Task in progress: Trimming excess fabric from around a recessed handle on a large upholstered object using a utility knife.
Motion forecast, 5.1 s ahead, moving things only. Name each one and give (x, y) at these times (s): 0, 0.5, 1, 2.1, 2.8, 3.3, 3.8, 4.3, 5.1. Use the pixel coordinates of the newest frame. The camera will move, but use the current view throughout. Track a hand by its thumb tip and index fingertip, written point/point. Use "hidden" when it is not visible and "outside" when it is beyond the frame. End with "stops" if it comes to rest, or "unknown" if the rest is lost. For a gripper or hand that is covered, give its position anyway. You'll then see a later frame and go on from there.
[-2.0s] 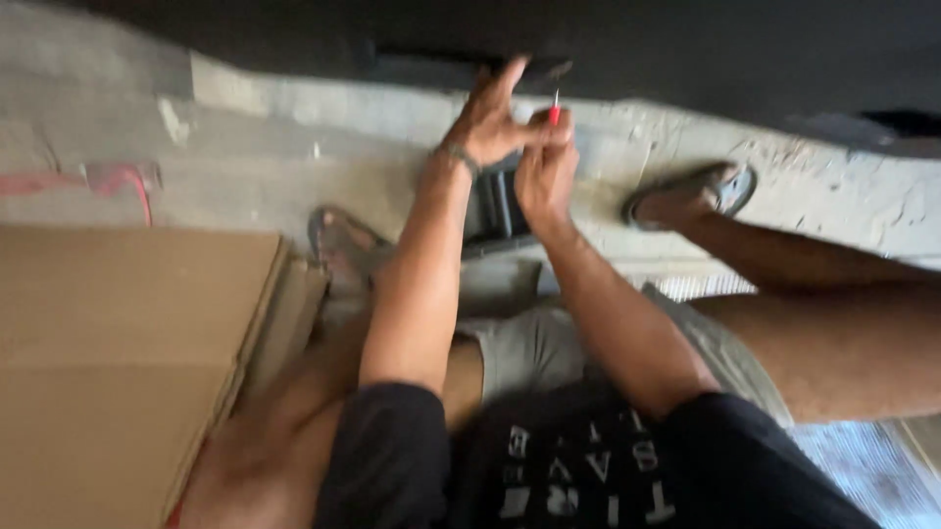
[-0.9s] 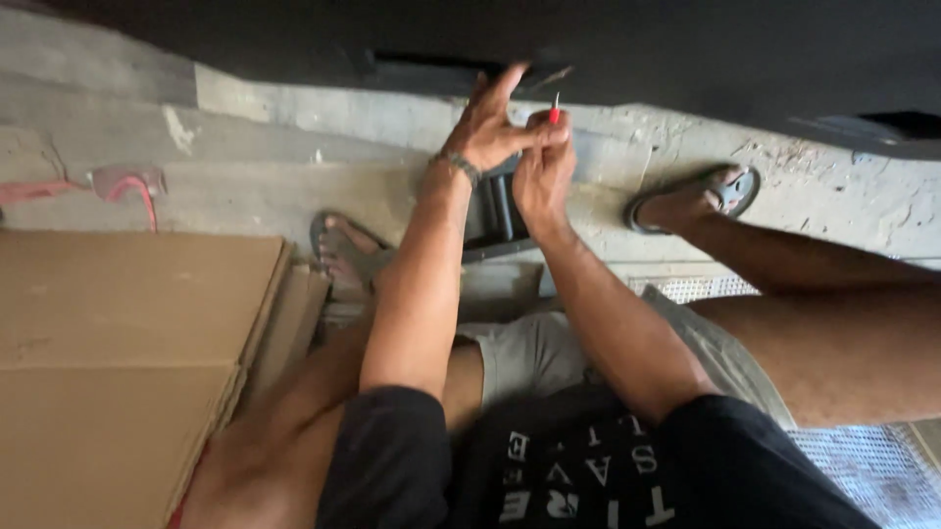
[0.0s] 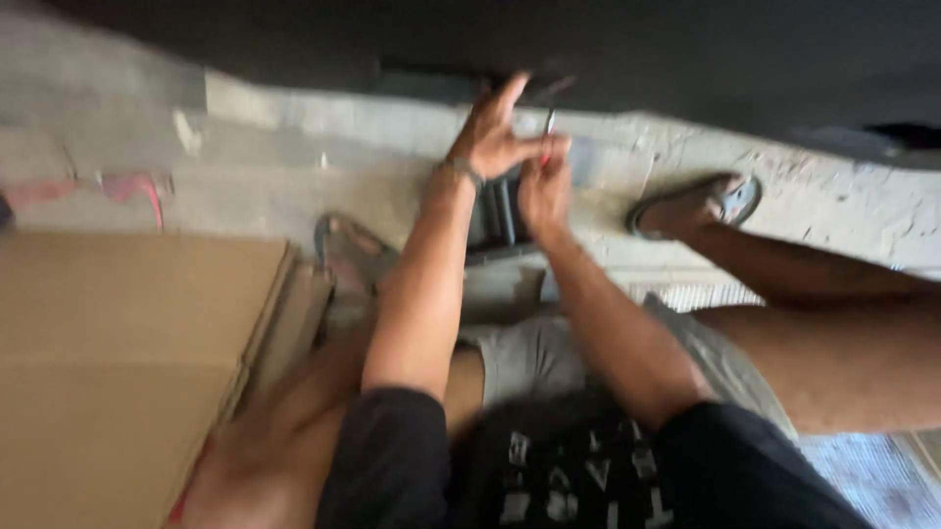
red utility knife: (545, 150) (561, 122) (536, 149) (553, 146) (550, 125) (561, 130) (560, 122) (538, 161) (560, 124)
right hand: (535, 155)/(533, 151) (548, 125)/(544, 128) (521, 158)/(509, 164) (536, 151)/(536, 145) (534, 149)/(529, 146) (544, 134)/(535, 137) (545, 123)/(540, 131) (526, 169)/(523, 162) (544, 126)/(540, 135)

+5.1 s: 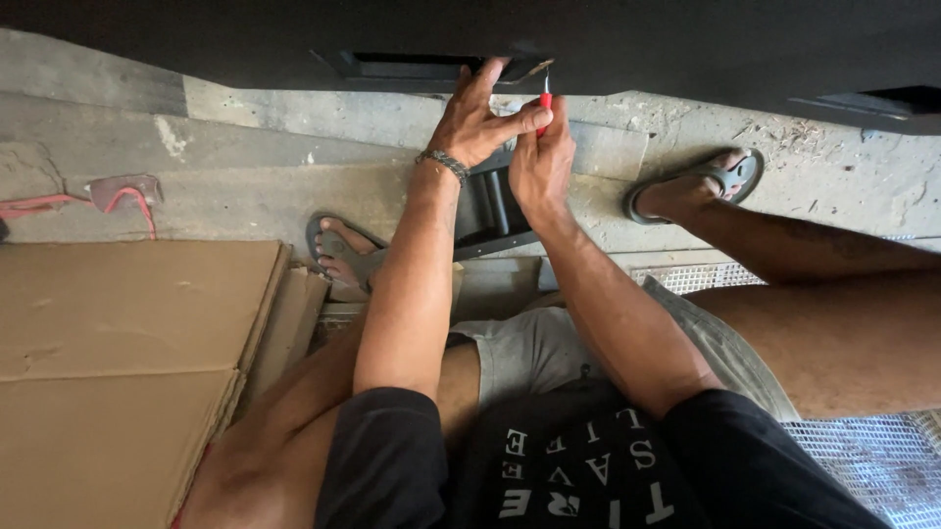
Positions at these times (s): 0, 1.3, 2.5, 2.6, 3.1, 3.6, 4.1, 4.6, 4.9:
red utility knife: (545, 106) (539, 109) (512, 160) (525, 153) (537, 119) (541, 102) (541, 98) (544, 103) (531, 109)
right hand: (529, 109)/(525, 119) (518, 124)/(509, 120) (510, 178)/(508, 165) (516, 165)/(511, 149) (521, 120)/(517, 124) (522, 112)/(518, 114) (527, 105)/(515, 112) (514, 116)/(507, 121) (515, 126)/(509, 135)

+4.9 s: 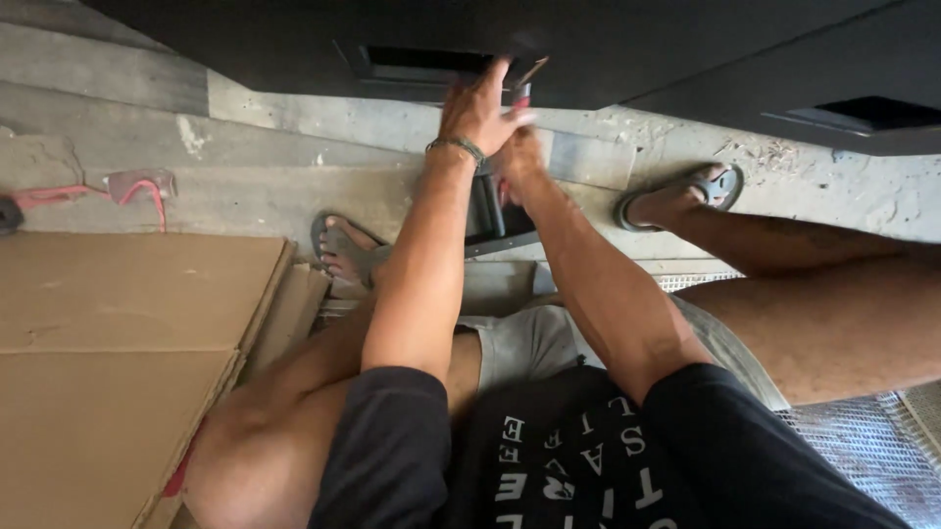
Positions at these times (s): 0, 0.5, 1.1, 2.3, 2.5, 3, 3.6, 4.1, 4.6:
red utility knife: (520, 109) (521, 127) (527, 102) (512, 145) (512, 141) (509, 149) (512, 141) (516, 141) (522, 139)
left hand: (526, 116)/(506, 61) (536, 126)/(505, 61) (540, 115)/(507, 58) (520, 132)/(508, 60) (521, 134)/(510, 64) (532, 134)/(507, 59) (474, 128)/(504, 69) (464, 122)/(472, 62) (468, 125)/(475, 64)
right hand: (506, 124)/(501, 134) (509, 124)/(501, 136) (507, 115)/(501, 120) (499, 148)/(493, 156) (505, 155)/(500, 130) (505, 133)/(505, 127) (503, 141)/(503, 122) (507, 141)/(504, 128) (513, 139)/(512, 125)

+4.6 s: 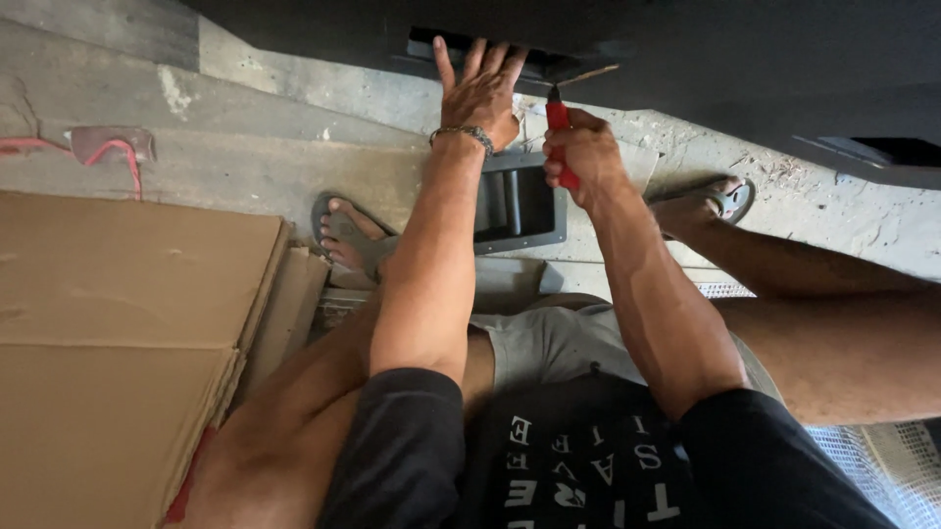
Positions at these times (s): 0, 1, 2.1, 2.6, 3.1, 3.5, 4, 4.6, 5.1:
right hand: (553, 135)/(550, 119) (556, 146)/(559, 112) (565, 140)/(561, 113) (566, 138)/(565, 112) (572, 149)/(572, 111) (571, 150)/(570, 117) (558, 133)/(561, 116) (563, 129)/(565, 113) (567, 141)/(560, 112)

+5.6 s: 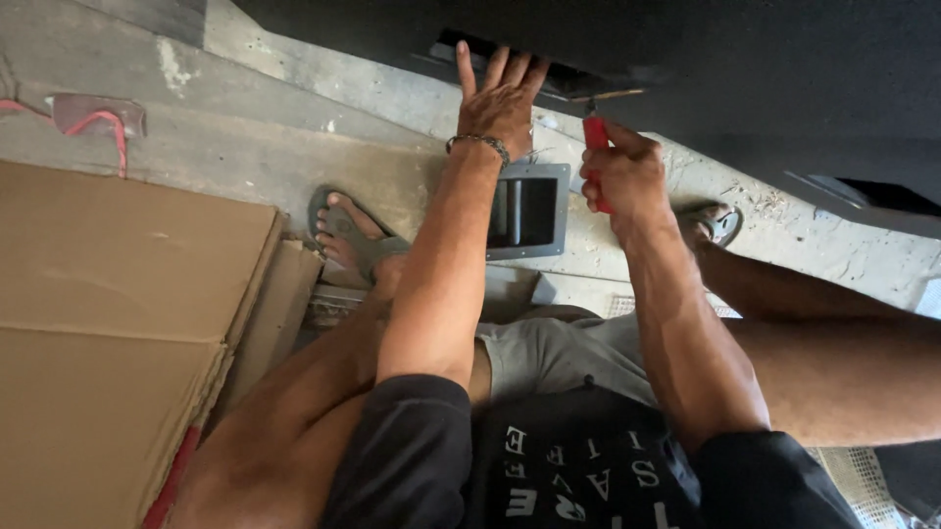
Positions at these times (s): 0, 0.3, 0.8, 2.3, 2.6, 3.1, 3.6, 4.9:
red utility knife: (595, 147) (602, 153) (569, 162) (581, 148) (591, 151) (589, 178) (544, 149) (556, 127)
left hand: (511, 119)/(539, 57) (514, 118)/(540, 60) (510, 123)/(540, 60) (513, 129)/(538, 60) (507, 129)/(535, 61) (509, 125)/(533, 61) (502, 102)/(519, 59) (503, 119)/(523, 60)
right hand: (592, 155)/(593, 119) (600, 158)/(606, 120) (575, 161)/(568, 140) (592, 144)/(580, 124) (603, 148)/(593, 123) (616, 172)/(600, 143) (559, 143)/(551, 123) (580, 116)/(564, 107)

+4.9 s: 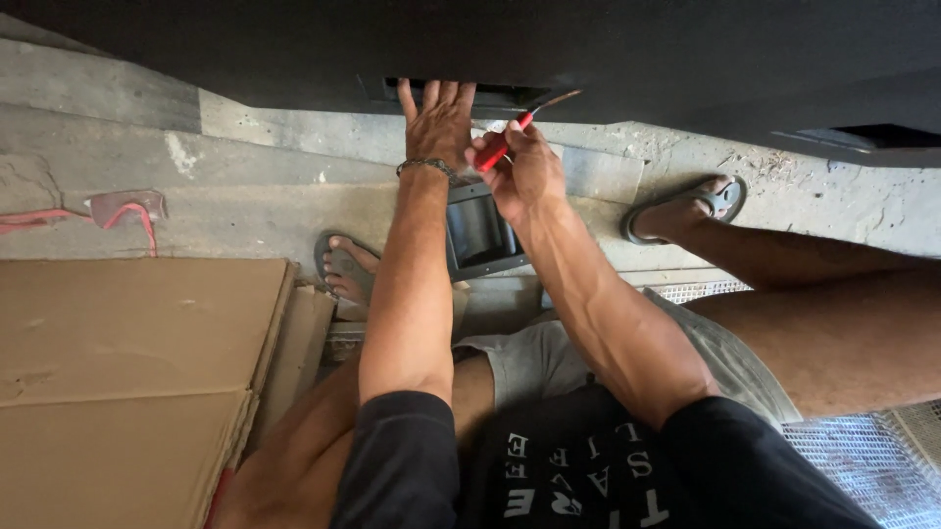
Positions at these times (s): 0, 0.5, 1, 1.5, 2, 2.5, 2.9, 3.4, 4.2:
red utility knife: (504, 140) (511, 134) (518, 158) (520, 174) (533, 164) (526, 180) (531, 166) (531, 182) (537, 178)
right hand: (522, 124)/(510, 119) (526, 118)/(524, 107) (531, 147)/(542, 119) (531, 162)/(516, 145) (542, 152)/(527, 141) (533, 176)/(519, 164) (537, 158)/(530, 142) (531, 181)/(527, 165) (544, 174)/(533, 161)

